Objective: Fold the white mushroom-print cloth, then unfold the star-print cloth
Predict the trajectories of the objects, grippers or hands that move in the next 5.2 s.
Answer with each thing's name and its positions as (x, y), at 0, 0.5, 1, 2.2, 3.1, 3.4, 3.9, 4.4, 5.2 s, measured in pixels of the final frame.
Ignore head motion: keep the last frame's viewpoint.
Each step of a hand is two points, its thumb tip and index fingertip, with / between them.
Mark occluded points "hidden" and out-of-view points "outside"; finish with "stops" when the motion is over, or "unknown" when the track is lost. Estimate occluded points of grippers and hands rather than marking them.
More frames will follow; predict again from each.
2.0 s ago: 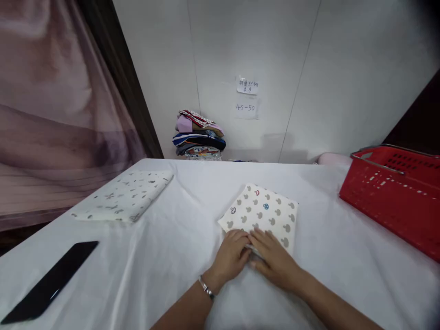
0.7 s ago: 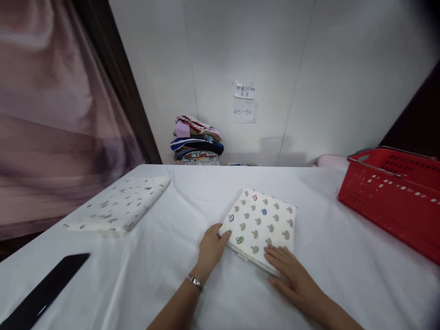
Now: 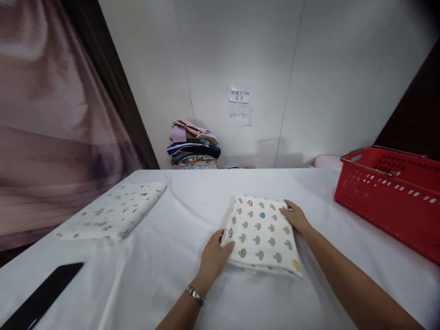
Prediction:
white mushroom-print cloth: (263, 234) (261, 240) (255, 239) (257, 237) (251, 238) (254, 235) (257, 234) (252, 235) (258, 232)
left hand: (231, 243)/(226, 232) (227, 236)/(228, 240) (226, 239)/(228, 242) (227, 238)/(223, 232) (225, 239)/(228, 242) (225, 240)/(227, 238) (226, 241)/(226, 234) (229, 237)/(226, 233) (242, 263)/(243, 243)
right hand: (282, 208)/(284, 201) (247, 202)/(244, 200) (233, 193)/(238, 200) (263, 219)/(265, 207) (250, 228)/(249, 222) (226, 237)/(231, 231) (229, 238)/(229, 237) (252, 289)/(242, 276) (291, 246)/(292, 243)

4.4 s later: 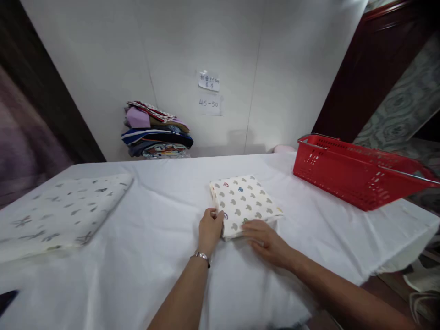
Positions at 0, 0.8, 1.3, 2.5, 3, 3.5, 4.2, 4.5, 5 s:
white mushroom-print cloth: (243, 204) (247, 201) (249, 201) (252, 208) (242, 218) (238, 209) (249, 211) (252, 207) (251, 207)
left hand: (222, 212)/(217, 210) (239, 227)/(237, 211) (243, 236)/(253, 217) (228, 200)/(215, 193) (215, 220)/(197, 212) (214, 219)/(197, 214) (226, 222)/(219, 218) (210, 210)/(207, 200) (207, 207)/(211, 202)
right hand: (252, 241)/(243, 235) (272, 206)/(272, 206) (272, 202)/(268, 198) (250, 154)/(239, 148) (266, 205)/(267, 198) (259, 192)/(259, 184) (263, 192)/(260, 187) (243, 222)/(241, 221) (243, 227)/(241, 230)

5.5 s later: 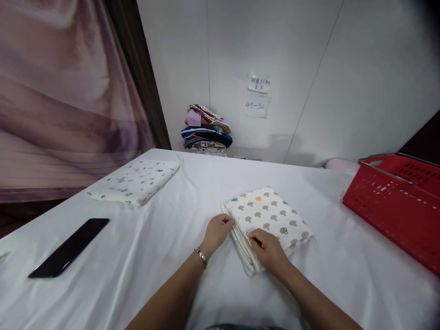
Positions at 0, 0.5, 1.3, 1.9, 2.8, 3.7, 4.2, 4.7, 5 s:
left hand: (232, 220)/(233, 224) (239, 218)/(232, 231) (241, 224)/(235, 230) (238, 225)/(234, 230) (232, 219)/(231, 222) (228, 217)/(229, 217) (227, 215)/(228, 214) (226, 214)/(227, 213) (229, 219)/(228, 221)
right hand: (253, 239)/(248, 243) (250, 242)/(245, 244) (244, 241)/(247, 240) (246, 239)/(247, 244) (246, 240)/(246, 244) (242, 241)/(241, 240) (242, 241)/(238, 238) (241, 250)/(237, 237) (246, 255)/(242, 252)

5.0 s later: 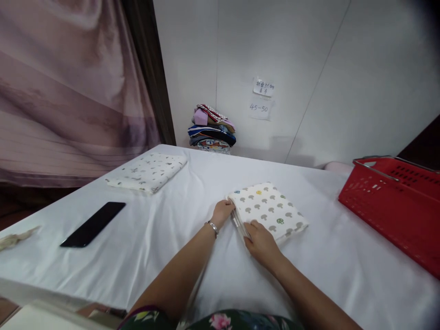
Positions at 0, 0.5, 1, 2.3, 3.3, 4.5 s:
left hand: (234, 207)/(233, 209) (237, 215)/(234, 219) (240, 221)/(236, 225) (238, 209)/(235, 212) (236, 204)/(234, 206) (234, 201)/(234, 191)
right hand: (249, 237)/(245, 235) (252, 235)/(247, 236) (252, 231)/(246, 227) (246, 238)/(240, 230) (245, 239)/(239, 227) (251, 254)/(239, 236)

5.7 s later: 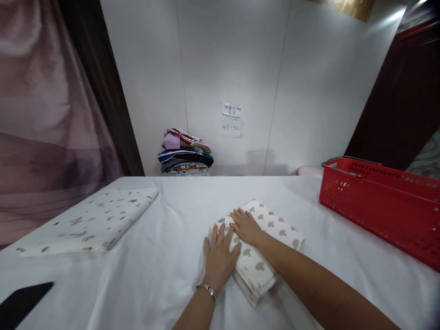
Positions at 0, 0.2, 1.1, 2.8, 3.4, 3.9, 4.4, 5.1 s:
white mushroom-print cloth: (257, 246) (257, 246) (254, 245) (257, 239) (253, 236) (250, 230) (253, 234) (254, 237)
left hand: (236, 245)/(233, 229) (235, 245)/(232, 229) (233, 247)/(233, 232) (269, 282)/(261, 255) (211, 264)/(223, 243) (217, 255)/(214, 249) (212, 253)/(213, 259) (213, 256)/(212, 260)
right hand: (232, 224)/(230, 215) (231, 223)/(230, 215) (251, 210)/(251, 201) (286, 232)/(286, 226) (276, 235)/(277, 223) (240, 252)/(233, 232) (229, 265)/(220, 245) (225, 247)/(224, 254)

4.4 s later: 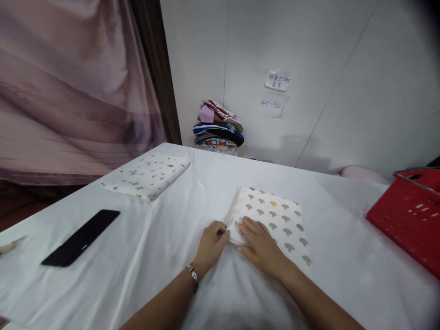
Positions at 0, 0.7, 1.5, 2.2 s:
left hand: (227, 231)/(227, 236) (228, 234)/(226, 237) (229, 232)/(231, 233) (226, 238)/(238, 233)
right hand: (241, 248)/(236, 228) (240, 231)/(238, 237) (237, 245)/(230, 242) (243, 189)/(242, 190)

